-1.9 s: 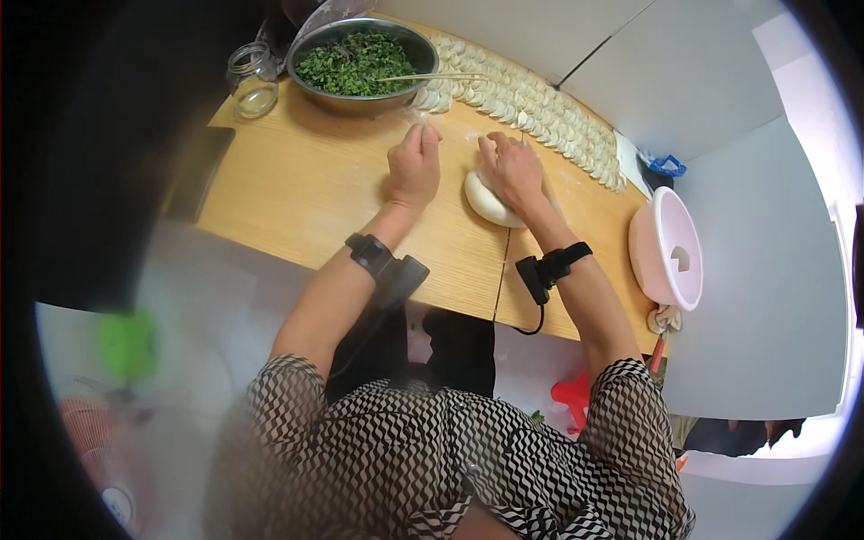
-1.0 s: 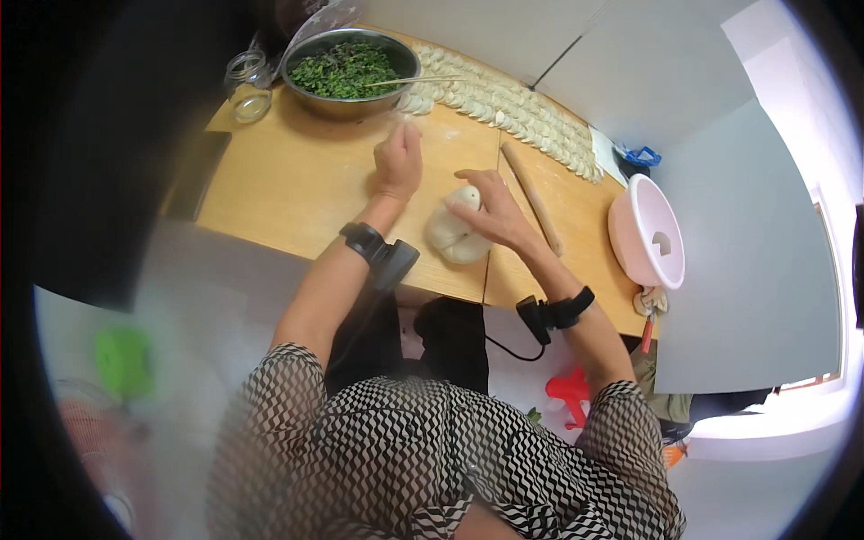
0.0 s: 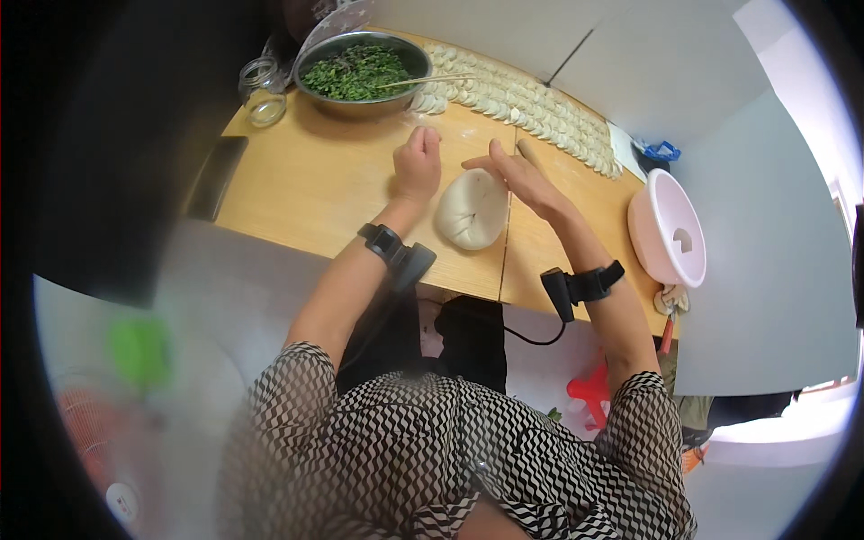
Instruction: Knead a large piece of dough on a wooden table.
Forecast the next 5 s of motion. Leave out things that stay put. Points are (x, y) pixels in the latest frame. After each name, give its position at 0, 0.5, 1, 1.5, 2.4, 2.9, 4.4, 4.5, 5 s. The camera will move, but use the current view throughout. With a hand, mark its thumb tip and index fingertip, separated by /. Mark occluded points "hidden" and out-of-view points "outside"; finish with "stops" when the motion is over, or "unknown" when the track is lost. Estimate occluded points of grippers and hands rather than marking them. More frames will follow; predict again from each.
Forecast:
large lump of white dough: (471, 209) (491, 231) (476, 218) (462, 203) (479, 191) (485, 217) (482, 216) (487, 212) (492, 194)
left hand: (434, 127)/(437, 138) (516, 221)/(511, 199) (498, 185)/(482, 182) (484, 172)/(478, 164) (502, 153)/(490, 119) (495, 230)/(503, 189) (505, 248)/(515, 210) (516, 242)/(525, 204) (523, 156)/(512, 126)
right hand: (493, 140)/(468, 165) (514, 170)/(488, 170) (511, 167)/(478, 166) (517, 166)/(479, 159) (522, 170)/(490, 159) (528, 166)/(490, 157) (529, 167)/(498, 155) (531, 167)/(499, 155) (531, 175)/(501, 162)

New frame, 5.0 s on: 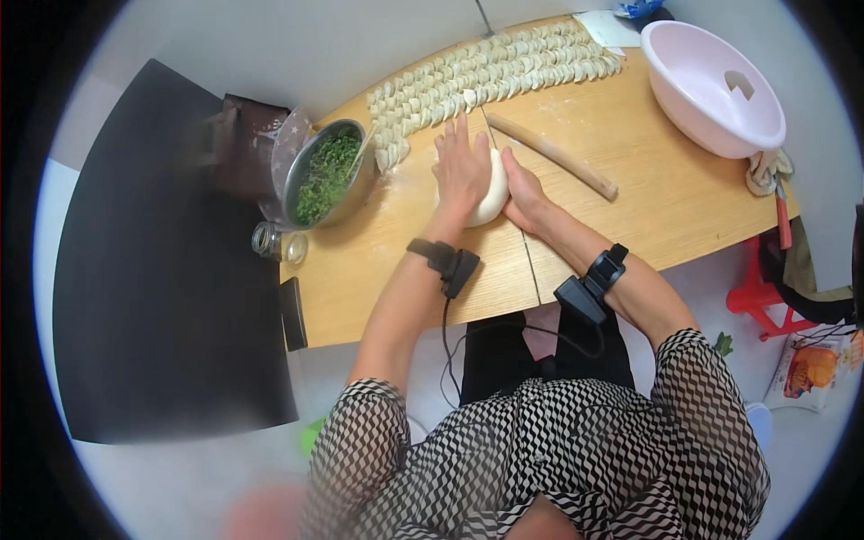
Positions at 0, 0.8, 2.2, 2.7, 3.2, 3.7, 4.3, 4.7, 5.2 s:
large lump of white dough: (487, 189) (483, 218) (481, 216) (465, 194) (473, 176) (479, 205) (473, 175) (465, 184) (472, 203)
left hand: (485, 137)/(460, 115) (517, 237)/(506, 194) (512, 229)/(491, 191) (507, 161)/(489, 136) (465, 131)/(451, 119) (512, 230)/(490, 190) (462, 132)/(454, 117) (466, 158)/(458, 146) (523, 209)/(501, 167)

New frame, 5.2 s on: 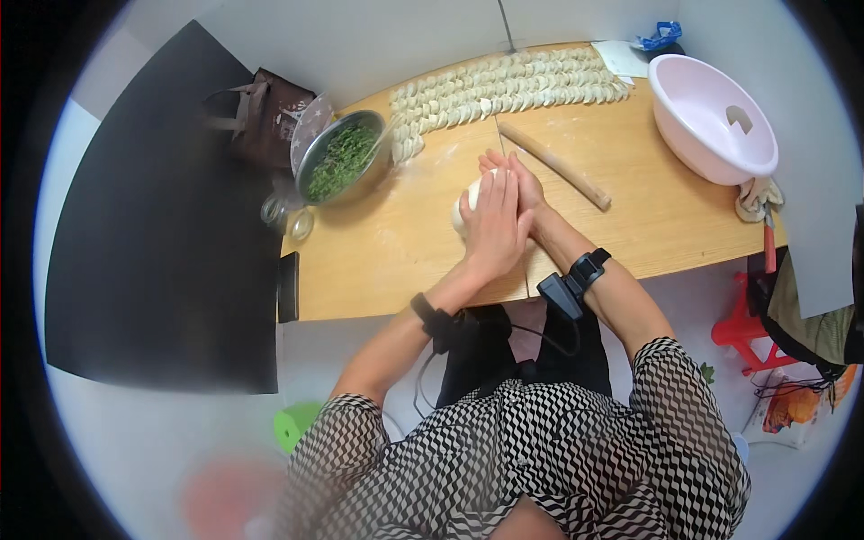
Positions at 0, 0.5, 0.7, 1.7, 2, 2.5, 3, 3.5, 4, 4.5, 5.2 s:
large lump of white dough: (479, 204) (481, 177) (475, 168) (470, 189) (482, 169) (481, 190) (489, 172) (478, 163) (490, 185) (477, 180) (482, 175)
left hand: (527, 213)/(511, 172) (479, 136)/(476, 131) (466, 131)/(452, 125) (513, 156)/(502, 135) (477, 128)/(469, 115) (479, 191)/(467, 163) (533, 180)/(511, 146) (468, 124)/(459, 113) (498, 206)/(488, 171) (529, 148)/(506, 130) (478, 171)/(468, 149)

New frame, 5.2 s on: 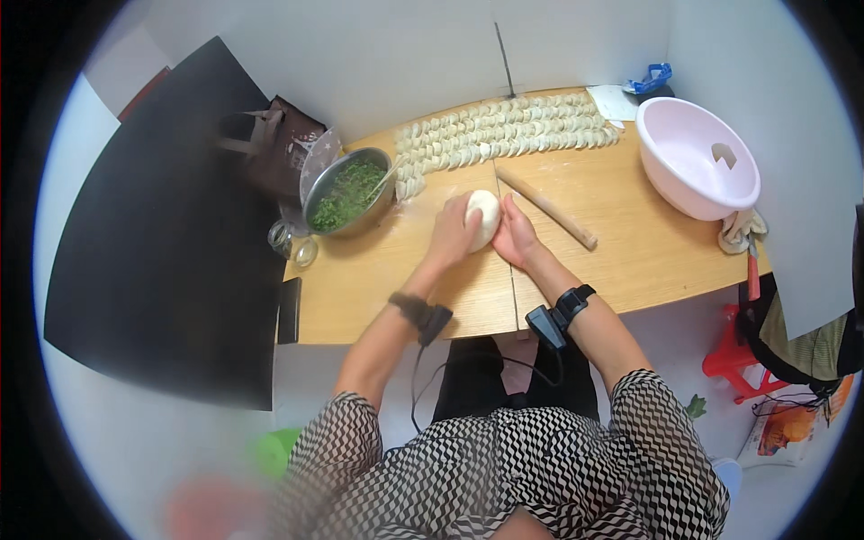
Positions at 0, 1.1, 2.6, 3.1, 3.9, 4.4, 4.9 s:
large lump of white dough: (479, 220) (464, 213) (471, 218) (487, 246) (475, 226) (457, 249) (456, 225)
left hand: (476, 217)/(467, 195) (464, 178)/(442, 171) (461, 198)/(459, 187) (490, 233)/(473, 210) (468, 187)/(464, 202) (466, 214)/(459, 198) (456, 182)/(437, 172)

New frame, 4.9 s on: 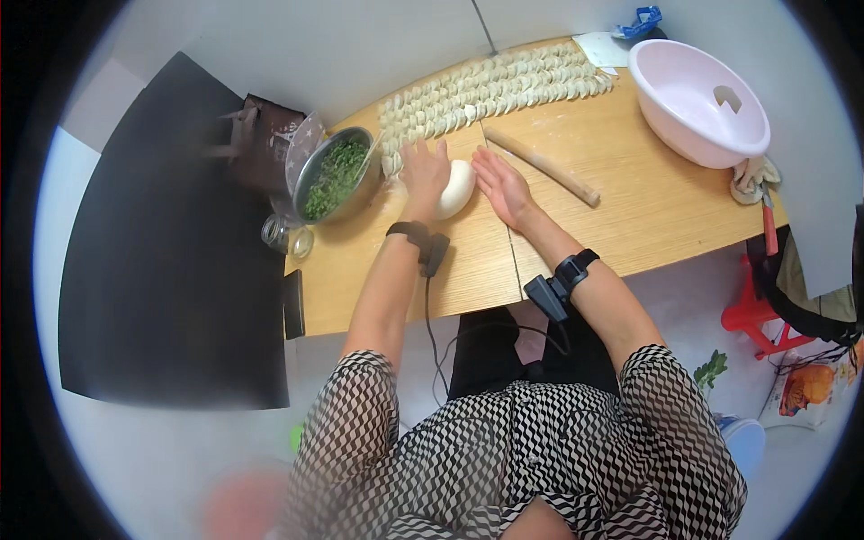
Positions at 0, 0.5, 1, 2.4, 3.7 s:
large lump of white dough: (451, 189) (473, 223) (479, 219) (472, 213) (481, 210)
left hand: (445, 143)/(424, 136) (473, 235)/(466, 202) (483, 171)/(475, 177) (472, 165)/(456, 147) (484, 178)/(471, 161)
right hand: (491, 152)/(479, 148) (501, 143)/(486, 142) (500, 147)/(486, 145) (473, 167)/(463, 161) (483, 157)/(473, 158)

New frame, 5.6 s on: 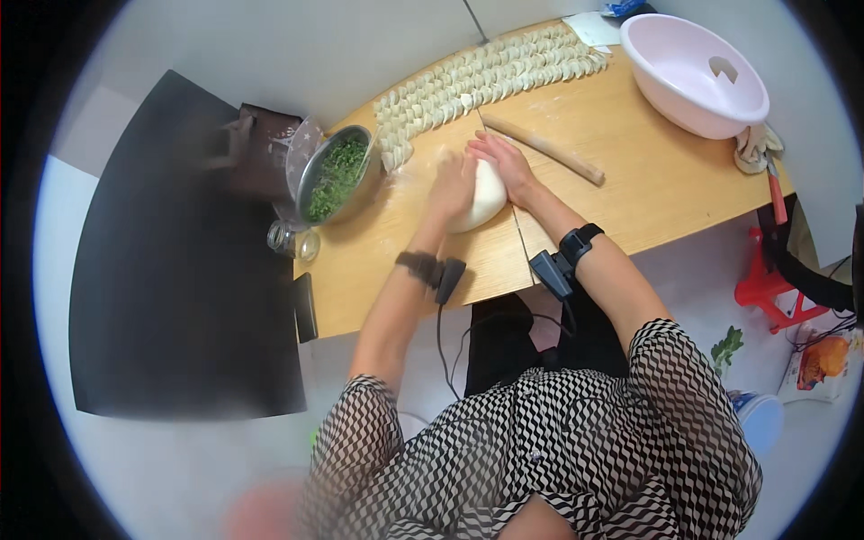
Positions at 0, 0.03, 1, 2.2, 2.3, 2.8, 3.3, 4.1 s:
large lump of white dough: (478, 196) (477, 200) (490, 181) (473, 225) (471, 235) (475, 193) (471, 225) (481, 186)
left hand: (480, 160)/(462, 147) (481, 167)/(467, 155) (486, 134)/(465, 118) (441, 166)/(464, 165) (442, 170)/(465, 169) (420, 178)/(433, 174) (426, 173)/(445, 175) (410, 183)/(427, 187)
right hand: (491, 132)/(479, 131) (492, 132)/(480, 131) (506, 126)/(483, 133) (466, 210)/(464, 195) (469, 224)/(462, 206) (443, 159)/(453, 155) (463, 211)/(473, 202) (440, 150)/(455, 146)

